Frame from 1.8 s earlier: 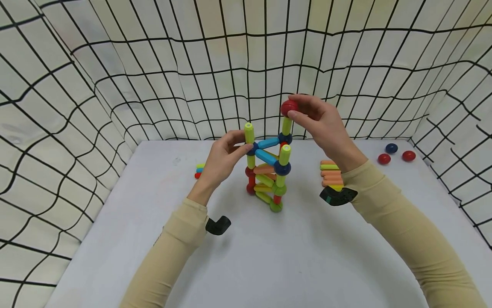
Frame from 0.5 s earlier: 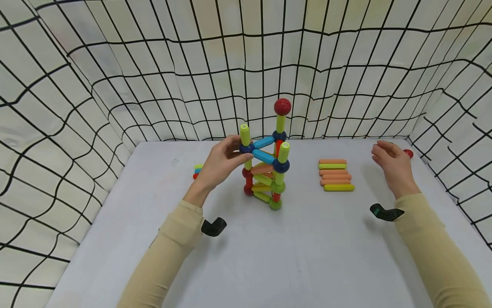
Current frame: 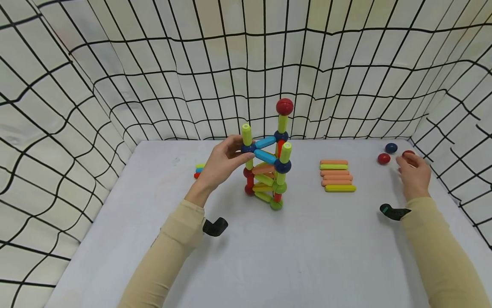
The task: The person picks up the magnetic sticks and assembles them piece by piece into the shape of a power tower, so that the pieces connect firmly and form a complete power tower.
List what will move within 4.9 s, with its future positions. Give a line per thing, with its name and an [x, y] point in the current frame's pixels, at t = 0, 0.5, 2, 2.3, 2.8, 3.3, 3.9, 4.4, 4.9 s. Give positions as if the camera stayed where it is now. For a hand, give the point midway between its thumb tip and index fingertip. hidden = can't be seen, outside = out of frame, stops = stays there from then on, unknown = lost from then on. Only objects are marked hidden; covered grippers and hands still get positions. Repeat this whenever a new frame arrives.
magnetic stick tower: [268, 168] [267, 168] [268, 168] [271, 168] [272, 168] [272, 168] [273, 167] [276, 165] [280, 161]
red magnetic ball: [284, 107] [284, 107] [279, 107] [280, 107] [279, 106] [279, 106] [279, 106] [268, 105] [263, 115]
red magnetic ball: [384, 158] [384, 158] [386, 151] [366, 132] [311, 133] [302, 132] [300, 131] [301, 121] [296, 103]
left hand: [243, 148] [243, 148] [243, 154] [247, 156] [249, 157] [248, 157] [245, 158] [248, 165] [273, 173]
right hand: [387, 155] [385, 157] [378, 149] [357, 130] [304, 131] [293, 130] [293, 141] [293, 154] [292, 135]

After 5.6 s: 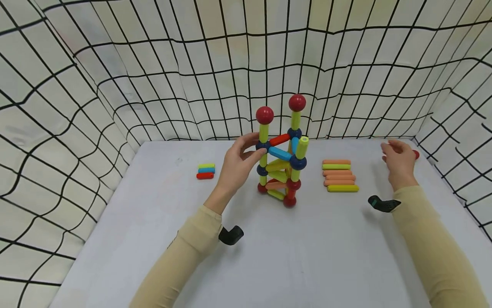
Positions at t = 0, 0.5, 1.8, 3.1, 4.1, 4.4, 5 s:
red magnetic ball: [264, 115] [261, 125] stops
red magnetic ball: [297, 103] [286, 106] stops
red magnetic ball: [416, 155] [416, 155] [336, 130] [308, 131] stops
long yellow magnetic stick: [343, 188] [343, 188] [343, 188] [343, 188] [342, 192] [337, 200] [322, 167]
left hand: [252, 142] [252, 152] stops
right hand: [373, 141] [410, 157] [329, 130] [315, 138] [341, 192] [329, 200] [312, 165]

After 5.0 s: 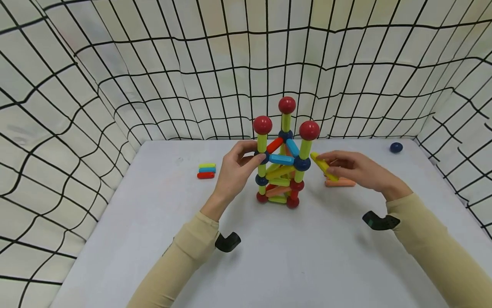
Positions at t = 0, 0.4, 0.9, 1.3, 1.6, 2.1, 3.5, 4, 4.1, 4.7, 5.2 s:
red magnetic ball: [262, 125] [262, 125] [262, 125] [262, 125] [262, 125] [276, 130] [301, 129] stops
red magnetic ball: [287, 105] [287, 105] [287, 105] [287, 105] [287, 105] [270, 103] [261, 116] stops
red magnetic ball: [309, 130] [309, 130] [309, 130] [309, 130] [309, 130] [310, 112] [294, 101] stops
long yellow magnetic stick: [324, 167] [306, 137] [295, 130] [295, 133] [295, 133] [288, 124] [279, 126] stops
long orange magnetic stick: [340, 183] [340, 183] [340, 183] [340, 183] [340, 183] [340, 183] [338, 187] [326, 167] [325, 156] [299, 120] [295, 118]
left hand: [252, 151] [252, 151] [252, 151] [252, 151] [252, 152] [260, 159] [250, 144] stops
right hand: [313, 164] [300, 135] [289, 132] [289, 134] [295, 147] [301, 147] [333, 187] [318, 170] [314, 158] [293, 132] [288, 136]

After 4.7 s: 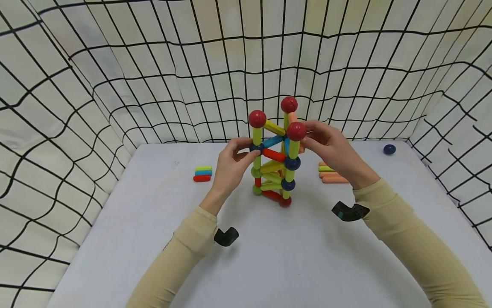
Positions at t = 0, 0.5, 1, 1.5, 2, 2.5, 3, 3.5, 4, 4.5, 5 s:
red magnetic ball: [296, 132] [296, 132] [296, 132] [306, 120] [302, 107] [294, 107] [287, 107] stops
red magnetic ball: [258, 119] [258, 119] [258, 119] [265, 125] [292, 132] stops
red magnetic ball: [289, 104] [289, 104] [289, 104] [276, 101] [262, 112] [257, 117] [253, 121] stops
long yellow magnetic stick: [274, 128] [274, 128] [274, 128] [272, 130] [274, 138] [272, 140] stops
long orange magnetic stick: [294, 122] [291, 121] [290, 122] [288, 126] [278, 123] [274, 127] stops
long orange magnetic stick: [335, 180] [335, 180] [335, 180] [335, 180] [335, 180] [335, 180] [333, 185] [316, 155] [296, 122] [291, 120] [289, 122]
right hand: [288, 134] [284, 138] [289, 151] [298, 151] [301, 143] [330, 163] [327, 186] [307, 159] [289, 137] [286, 138] [282, 140]

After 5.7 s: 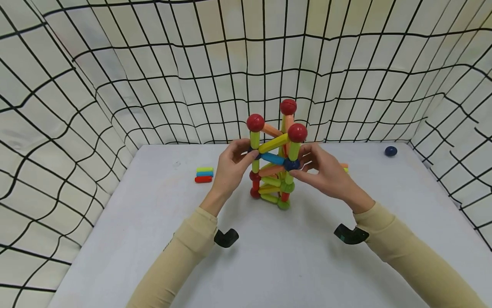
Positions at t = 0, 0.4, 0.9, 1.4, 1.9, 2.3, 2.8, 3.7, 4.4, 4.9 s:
magnetic stick tower: [274, 161] [284, 158] [286, 158] [285, 157] [286, 157] [286, 157] [286, 158] stops
red magnetic ball: [288, 107] [275, 102] [273, 104] [273, 104] [273, 104] [273, 104] [273, 104] [273, 104] [283, 101] [306, 109]
red magnetic ball: [298, 133] [309, 117] [310, 114] [310, 114] [310, 114] [310, 114] [310, 114] [310, 114] [312, 119] [288, 131]
red magnetic ball: [255, 123] [271, 128] [278, 130] [278, 130] [278, 130] [278, 130] [278, 130] [278, 130] [271, 123] [265, 110]
long yellow magnetic stick: [274, 144] [289, 138] [293, 137] [293, 137] [293, 137] [293, 137] [293, 137] [293, 137] [289, 137] [273, 136]
long orange magnetic stick: [272, 131] [277, 137] hidden hidden hidden hidden hidden hidden hidden [278, 121]
long orange magnetic stick: [289, 121] [287, 121] [286, 120] [286, 120] [286, 120] [286, 120] [286, 120] [286, 120] [293, 124] [299, 130]
short red magnetic stick: [204, 180] [204, 180] [205, 180] [206, 180] [217, 187] [254, 144] [267, 118] [275, 115] [278, 111] [285, 110]
left hand: [245, 148] [255, 155] [220, 165] [194, 176] [210, 187] [243, 139] [255, 114] [253, 118] [256, 154] [250, 138]
right hand: [285, 163] [297, 148] [301, 146] [300, 146] [299, 146] [299, 146] [300, 146] [299, 146] [295, 149] [283, 166]

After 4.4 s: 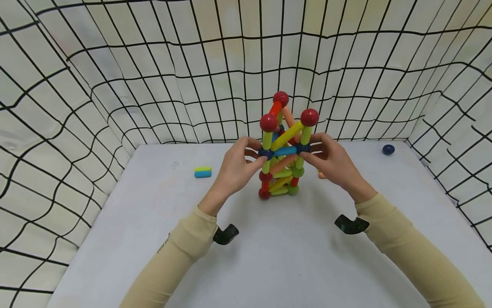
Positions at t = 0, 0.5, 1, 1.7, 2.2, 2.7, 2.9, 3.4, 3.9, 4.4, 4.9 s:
red magnetic ball: [281, 99] [304, 108] [306, 110] [313, 116] stops
red magnetic ball: [310, 117] [286, 130] [284, 132] stops
red magnetic ball: [268, 122] [262, 109] [263, 108] [271, 107] stops
long yellow magnetic stick: [287, 136] [271, 135] [270, 135] hidden hidden hidden hidden hidden hidden hidden hidden
long orange magnetic stick: [291, 122] [297, 129] [295, 133] [296, 140] stops
short red magnetic stick: [275, 110] [283, 109] [285, 109] [291, 111] stops
short blue magnetic stick: [203, 175] [203, 175] [203, 175] [203, 175] [206, 179] [241, 156] [255, 139] [269, 125] [273, 117] stops
left hand: [254, 153] [248, 137] [248, 137] [211, 160] [199, 175] [232, 153] [244, 136] [257, 120] [258, 115] [258, 115] [265, 160]
right hand: [293, 148] [281, 165] [290, 140] [297, 145] stops

